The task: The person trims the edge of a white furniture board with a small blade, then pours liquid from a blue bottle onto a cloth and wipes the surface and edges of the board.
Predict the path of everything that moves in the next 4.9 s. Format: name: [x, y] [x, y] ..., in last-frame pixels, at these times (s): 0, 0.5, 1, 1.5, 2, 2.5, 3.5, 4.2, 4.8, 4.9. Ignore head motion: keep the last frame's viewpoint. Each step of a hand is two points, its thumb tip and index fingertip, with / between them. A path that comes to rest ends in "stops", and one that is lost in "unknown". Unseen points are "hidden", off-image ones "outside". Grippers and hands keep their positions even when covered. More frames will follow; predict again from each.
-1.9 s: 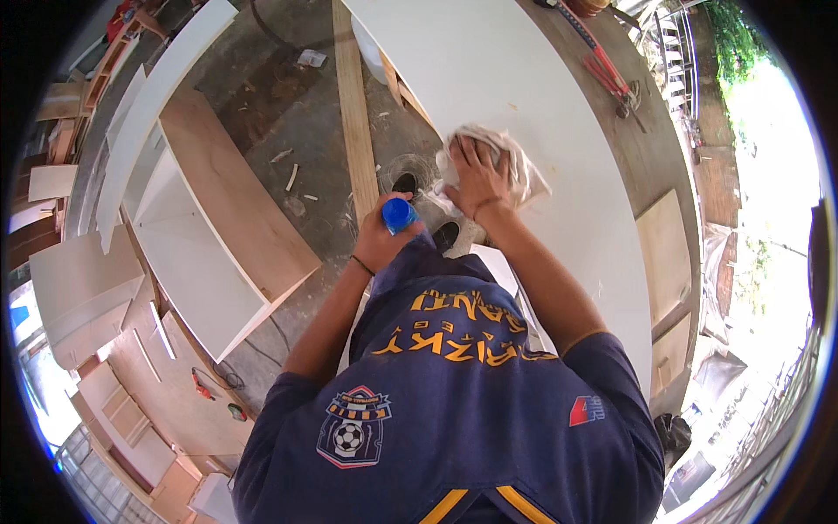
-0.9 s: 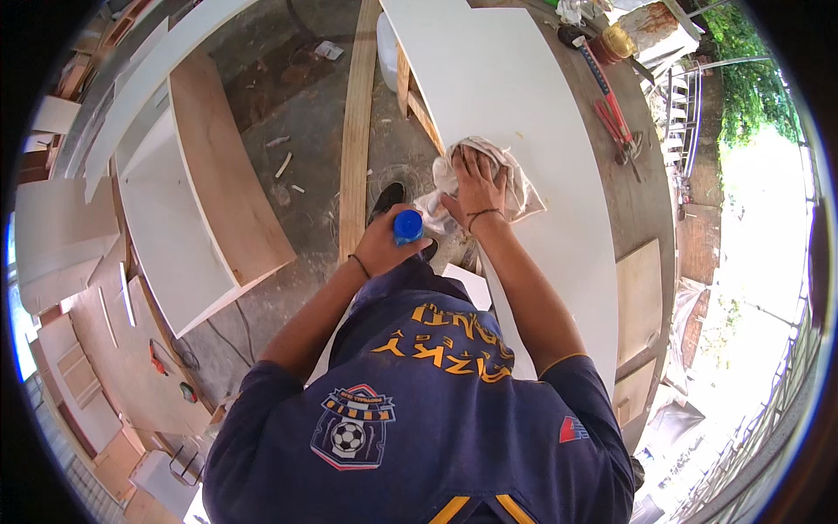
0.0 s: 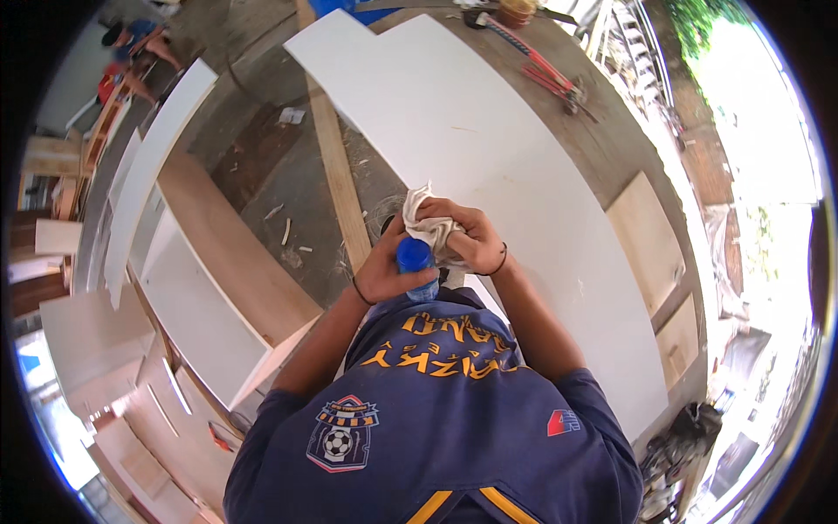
off-white cloth rag: [429, 225] [440, 184] [429, 205] [435, 211] [431, 210] [437, 194] [478, 234] [396, 138] [421, 148] [454, 191]
blue plastic bottle: [418, 269] [446, 240] [511, 259] [496, 234] [503, 209] [622, 161] [624, 156] [628, 164] stops
left hand: [433, 264]/[429, 232] [465, 232]/[452, 200] [408, 196]/[410, 185] [409, 182]/[430, 178] [411, 181]/[425, 180] [470, 215]/[465, 204] [513, 236]/[516, 207] [430, 134]/[422, 113] [476, 143]/[470, 123] [514, 202]/[515, 178]
right hand: [451, 235]/[425, 216] [435, 262]/[455, 210] [498, 273]/[504, 214] [488, 260]/[501, 217] [497, 233]/[512, 190] [622, 156]/[649, 158] [604, 162]/[623, 155] [603, 237]/[623, 220] [593, 268]/[606, 252] [593, 269]/[606, 253]

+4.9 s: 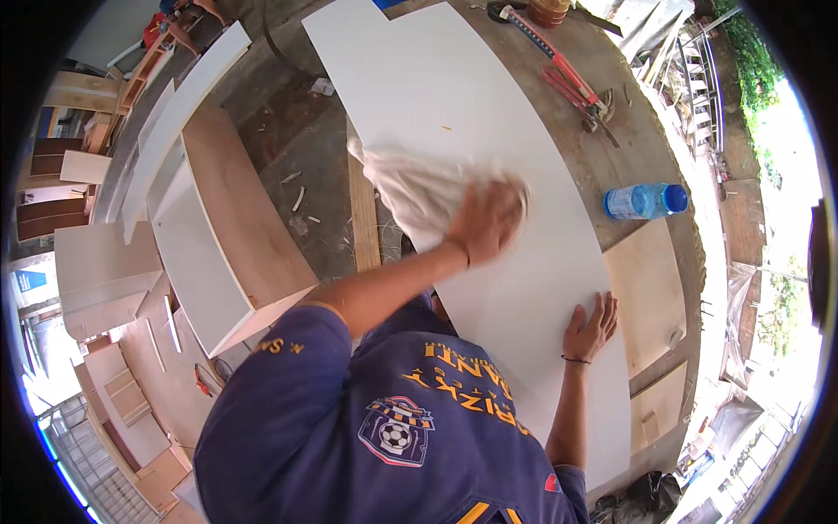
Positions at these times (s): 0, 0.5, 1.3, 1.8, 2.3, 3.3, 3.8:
off-white cloth rag: [439, 194] [449, 214] [416, 164] [405, 138] [399, 107] [419, 162] [430, 189]
left hand: [503, 217]/[510, 191] [508, 232]/[515, 209] [458, 166]/[453, 145] [445, 143]/[434, 118] [440, 109]/[428, 89] [460, 179]/[466, 157] [461, 209]/[466, 184]

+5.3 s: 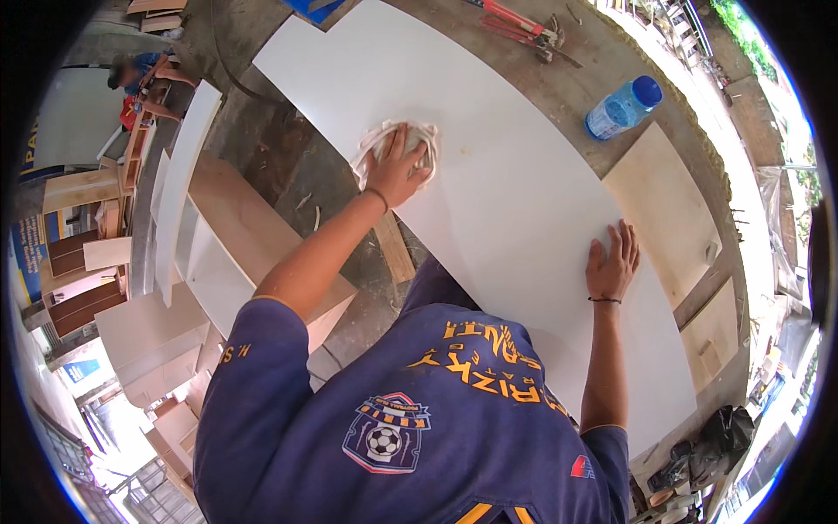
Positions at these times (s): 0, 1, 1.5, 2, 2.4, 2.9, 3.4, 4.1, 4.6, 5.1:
off-white cloth rag: [397, 152] [417, 135] [422, 175] [428, 180] [439, 179] [454, 161] [479, 167] [556, 292] [554, 302] [590, 381]
left hand: [430, 165]/[425, 139] [460, 152]/[455, 126] [462, 186]/[460, 158] [463, 194]/[454, 166] [506, 192]/[505, 165] [521, 165]/[514, 133] [520, 140]/[523, 124] [587, 228]/[594, 239] [603, 237]/[596, 213] [634, 129]/[604, 58]

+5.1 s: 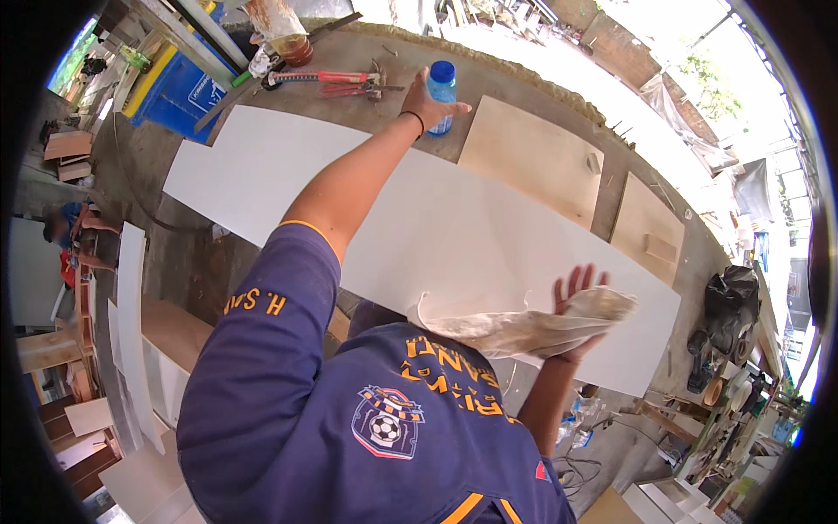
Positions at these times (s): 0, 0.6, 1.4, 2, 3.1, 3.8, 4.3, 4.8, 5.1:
off-white cloth rag: [543, 327] [521, 274] [505, 275] [513, 275] [498, 284] [330, 252] [329, 245] [362, 252] [354, 241]
blue plastic bottle: [440, 98] [502, 195] [458, 209] [474, 225] [286, 337] [276, 376] [287, 402] stops
left hand: [465, 110]/[421, 71] [480, 208]/[499, 175] [454, 230]/[471, 207] [458, 240]/[466, 205] [298, 331]/[281, 323] [286, 372]/[269, 365] [293, 396]/[281, 394] stops
right hand: [617, 310]/[608, 273] [585, 251]/[565, 226] [563, 249]/[542, 227] [573, 249]/[558, 229] [501, 220]/[513, 202] [337, 241]/[332, 216] [344, 245]/[341, 220] [354, 232]/[345, 208] [353, 226]/[346, 203]

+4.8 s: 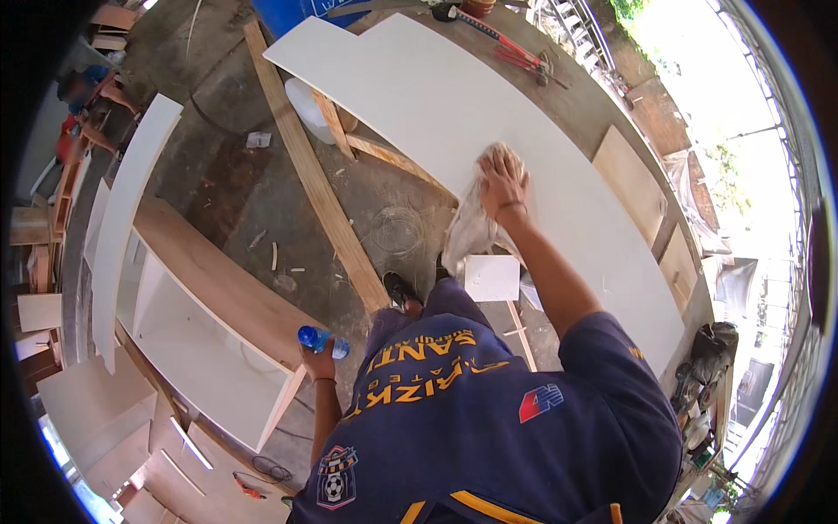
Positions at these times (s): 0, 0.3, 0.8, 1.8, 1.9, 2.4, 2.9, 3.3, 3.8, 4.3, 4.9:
off-white cloth rag: [484, 203] [480, 190] [477, 205] [461, 187] [459, 171] [463, 178] [457, 180] [463, 182] [454, 183] stops
blue plastic bottle: [323, 342] [324, 338] [332, 345] [337, 349] [343, 344] [341, 337] [341, 340] [345, 344] [348, 342] [343, 329] [346, 340]
left hand: [331, 338]/[311, 331] [333, 334]/[314, 328] [341, 342]/[316, 334] [348, 345]/[321, 337] [354, 343]/[328, 334] [352, 336]/[327, 328] [350, 339]/[327, 330] [354, 344]/[329, 336] [358, 338]/[332, 331] [352, 329]/[330, 320] [356, 339]/[329, 329]
right hand: [484, 182]/[482, 158] [487, 176]/[485, 153] [491, 186]/[485, 164] [470, 167]/[465, 143] [467, 155]/[461, 133] [474, 159]/[463, 140] [473, 163]/[461, 141] [475, 160]/[467, 141] stops

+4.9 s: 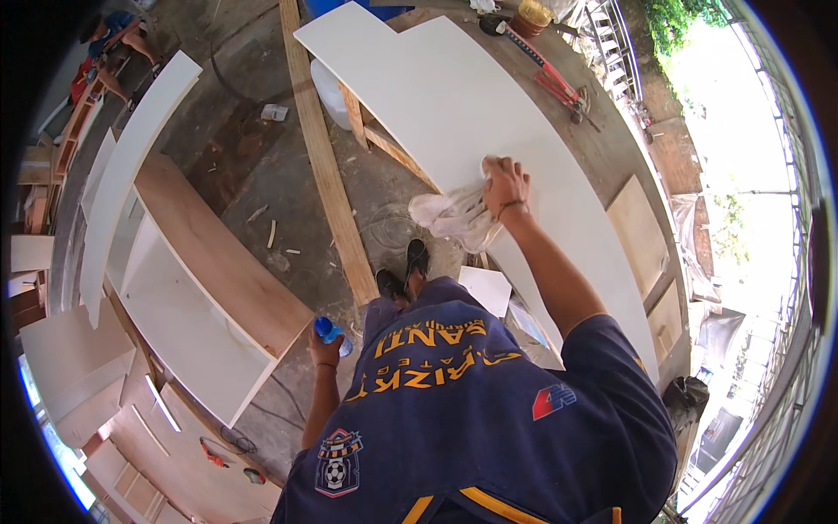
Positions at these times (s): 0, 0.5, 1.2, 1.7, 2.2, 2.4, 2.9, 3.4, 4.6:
off-white cloth rag: [467, 210] [450, 185] [504, 239] [503, 237] [510, 249] [511, 242] [484, 223] [501, 233] [398, 119]
blue plastic bottle: [333, 335] [325, 335] [327, 333] [320, 315] [325, 324] [326, 322] [329, 320] [329, 318] [291, 294]
left hand: [342, 336]/[318, 322] [334, 334]/[312, 319] [336, 333]/[313, 320] [331, 315]/[309, 301] [336, 324]/[314, 310] [337, 322]/[317, 309] [338, 319]/[319, 305] [340, 319]/[319, 306] [300, 293]/[283, 286]
right hand: [494, 181]/[488, 164] [449, 177]/[456, 148] [518, 226]/[527, 205] [509, 237]/[514, 215] [517, 239]/[520, 218] [518, 232]/[520, 212] [488, 222]/[487, 197] [503, 229]/[506, 204] [385, 128]/[380, 98]

